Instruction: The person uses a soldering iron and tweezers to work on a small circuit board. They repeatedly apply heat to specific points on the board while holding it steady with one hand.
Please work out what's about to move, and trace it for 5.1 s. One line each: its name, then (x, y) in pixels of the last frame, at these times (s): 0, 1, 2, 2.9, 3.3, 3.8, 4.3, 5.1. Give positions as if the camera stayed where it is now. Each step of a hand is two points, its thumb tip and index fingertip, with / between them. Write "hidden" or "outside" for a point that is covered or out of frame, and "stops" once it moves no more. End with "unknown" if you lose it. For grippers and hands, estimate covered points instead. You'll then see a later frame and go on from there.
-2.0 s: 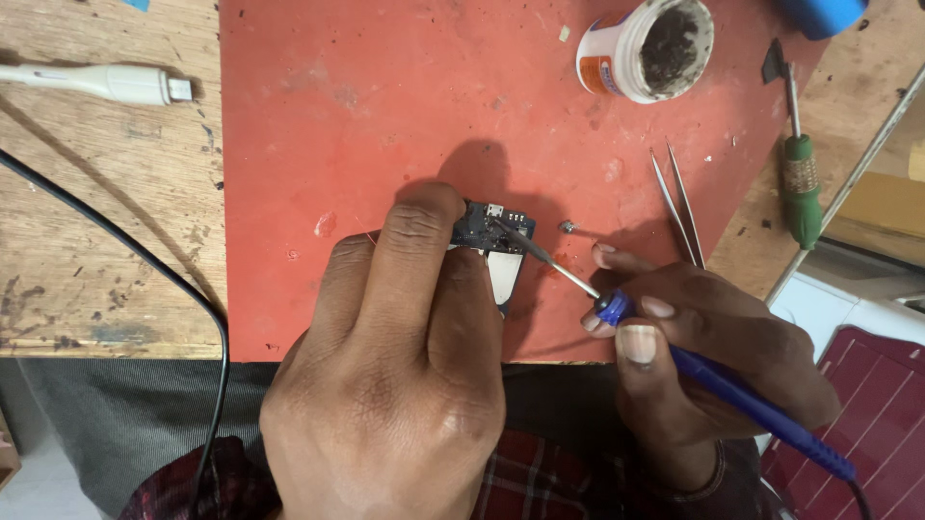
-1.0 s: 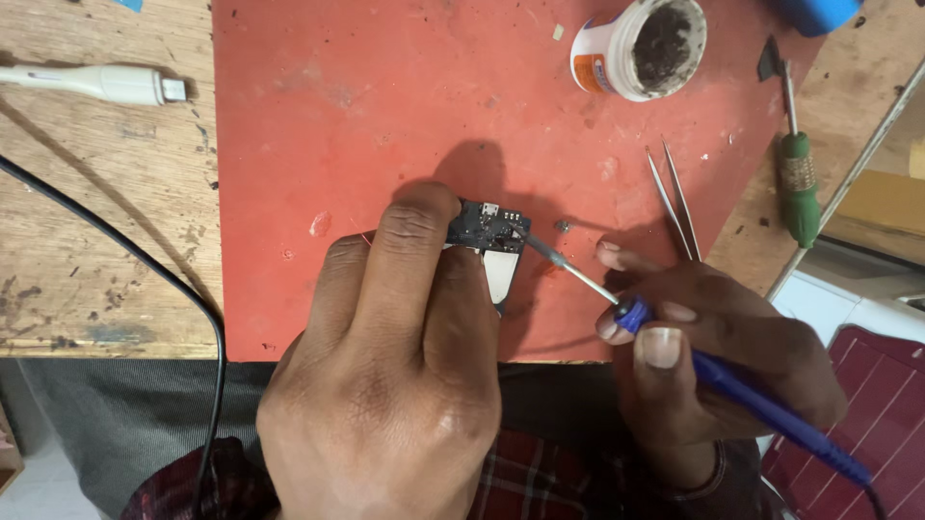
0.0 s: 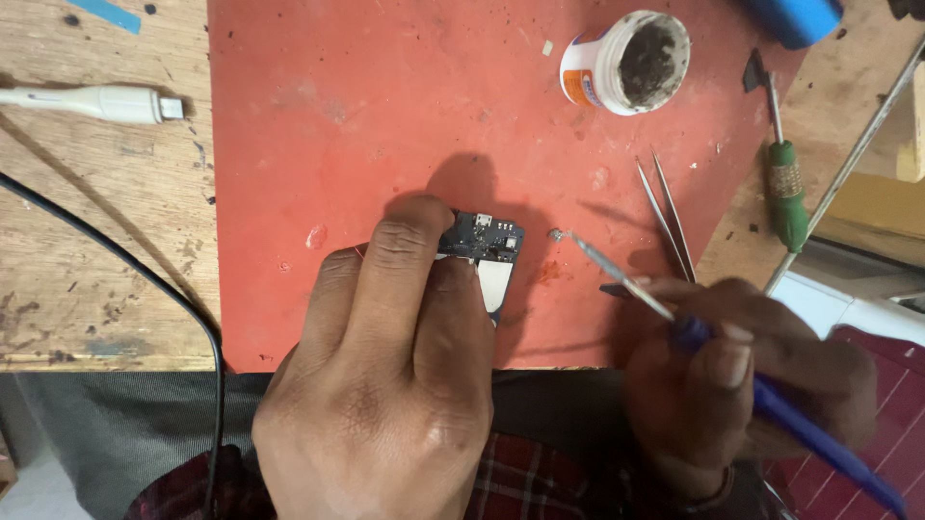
blue soldering iron: (691, 334) (669, 323) (620, 317) (600, 313) (635, 301) (592, 304) (593, 296) (593, 296)
small phone circuit board: (487, 283) (487, 282) (481, 282) (483, 282) (481, 286) (496, 300) (497, 294) (495, 289)
left hand: (436, 262)/(436, 278) (431, 263)/(434, 287) (429, 263)/(428, 268) (433, 267)/(431, 261) (443, 302)/(441, 288) (460, 309)/(453, 307) (460, 296)/(449, 305) (460, 293)/(451, 295)
right hand: (746, 340)/(749, 331) (709, 328)/(717, 334) (661, 317)/(671, 324) (629, 319)/(661, 310) (659, 319)/(675, 303) (606, 314)/(629, 309) (608, 304)/(626, 301) (609, 301)/(629, 299)

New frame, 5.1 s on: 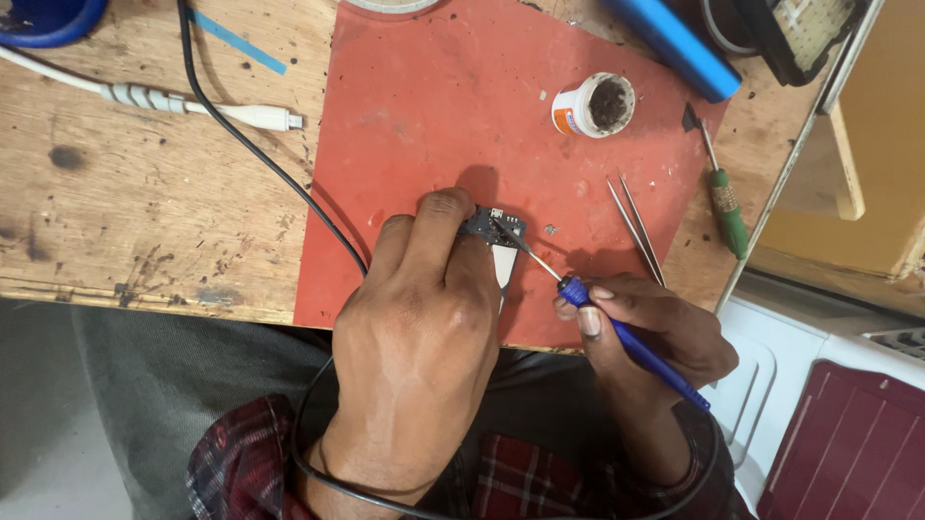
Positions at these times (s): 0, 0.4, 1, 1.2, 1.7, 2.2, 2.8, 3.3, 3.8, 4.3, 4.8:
blue soldering iron: (575, 292) (581, 295) (593, 296) (595, 296) (598, 299) (607, 303) (608, 309) (582, 311) (598, 311) stops
small phone circuit board: (500, 266) (500, 266) (500, 264) (500, 261) (501, 260) (487, 278) (487, 279) (486, 280) (498, 279) (500, 281) (490, 274)
left hand: (474, 270)/(468, 268) (474, 269)/(469, 268) (480, 264)/(469, 273) (485, 261)/(472, 265) (481, 249)/(475, 252) (469, 237)/(456, 223) (470, 242)/(458, 223) (471, 247)/(455, 227) (487, 222)/(472, 219) (486, 233)/(467, 229) (481, 250)/(469, 229)
right hand: (588, 296)/(603, 293) (600, 300)/(613, 295) (618, 303)/(623, 305) (620, 300)/(623, 304) (620, 304)/(625, 302) (628, 309)/(632, 303) (629, 323)/(634, 304) (599, 326)/(615, 307) (620, 315)/(632, 307) (621, 313)/(628, 309) (616, 319)/(626, 314)

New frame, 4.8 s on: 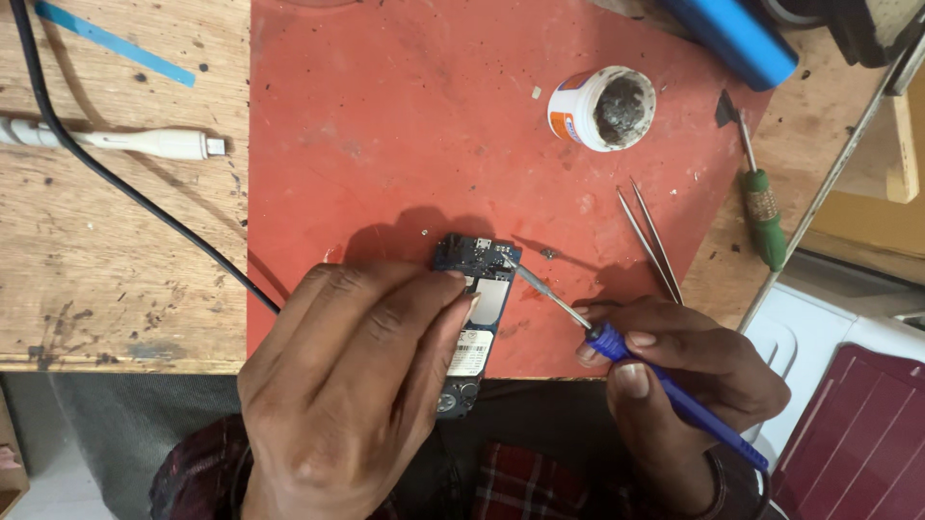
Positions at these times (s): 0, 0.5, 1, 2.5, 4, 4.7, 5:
blue soldering iron: (607, 341) (580, 350) (569, 345) stops
left hand: (461, 290)/(441, 271) (442, 296)/(446, 278) (443, 297)/(450, 279) (435, 283)/(430, 260) stops
right hand: (629, 353)/(642, 346) (593, 366)/(618, 346) (577, 366)/(597, 343) (578, 358)/(597, 343) stops

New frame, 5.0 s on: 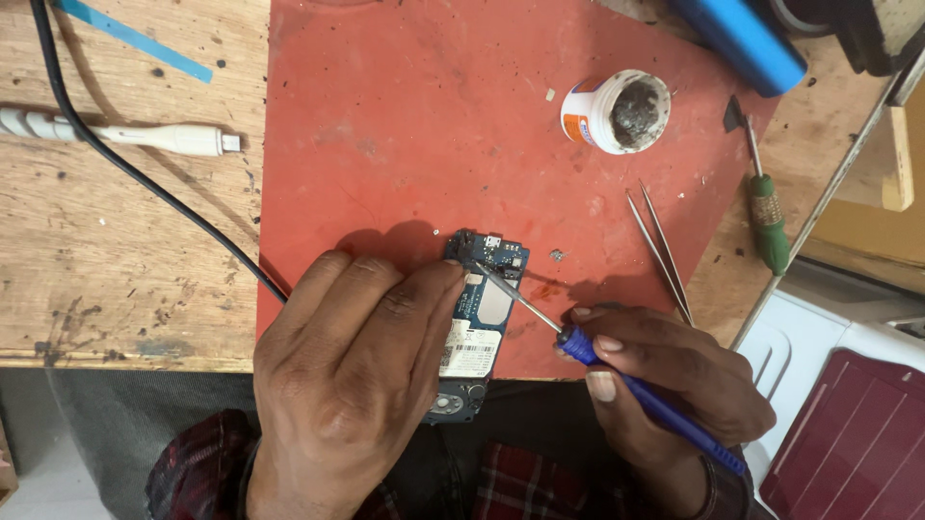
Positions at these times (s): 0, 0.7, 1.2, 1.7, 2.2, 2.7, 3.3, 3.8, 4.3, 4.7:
blue soldering iron: (578, 344) (575, 344) (577, 345) (579, 346) (582, 345) (568, 349) (575, 351) (567, 349) (629, 363) (626, 341)
right hand: (590, 358)/(607, 345) (586, 358)/(604, 343) (589, 357)/(607, 341) (591, 358)/(608, 343) (596, 355)/(610, 339) (574, 353)/(597, 340) (582, 369)/(603, 350) (570, 369)/(589, 345) (613, 374)/(652, 372) (661, 383)/(655, 344)

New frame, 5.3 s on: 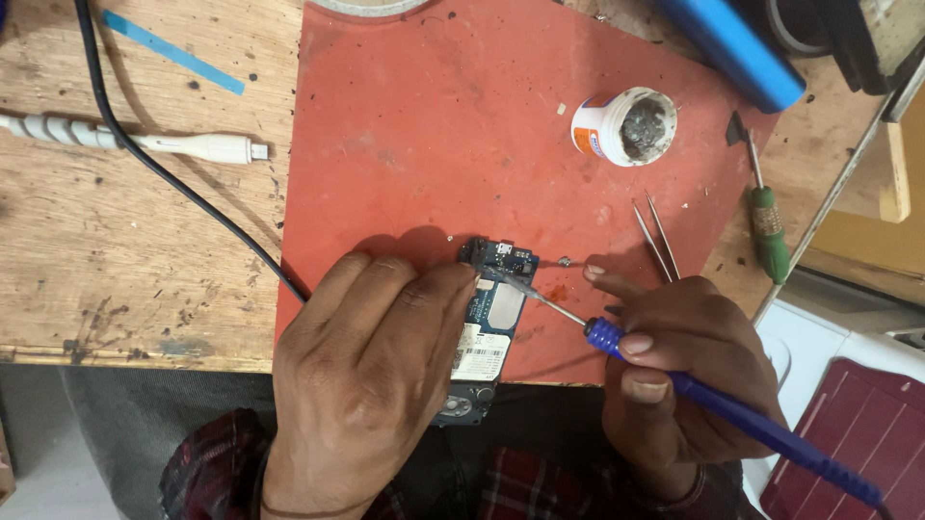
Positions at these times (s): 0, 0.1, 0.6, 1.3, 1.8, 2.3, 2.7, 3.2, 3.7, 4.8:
blue soldering iron: (607, 338) (604, 336) (602, 337) (695, 380) (682, 367) (670, 366) (675, 370) (675, 368) (629, 347) (609, 335)
right hand: (644, 369)/(640, 333) (645, 370)/(643, 335) (643, 366)/(639, 336) (757, 433)/(738, 390) (742, 409)/(717, 373) (728, 405)/(696, 371) (735, 410)/(706, 374) (734, 410)/(706, 376) (688, 380)/(662, 354) (655, 358)/(653, 334)

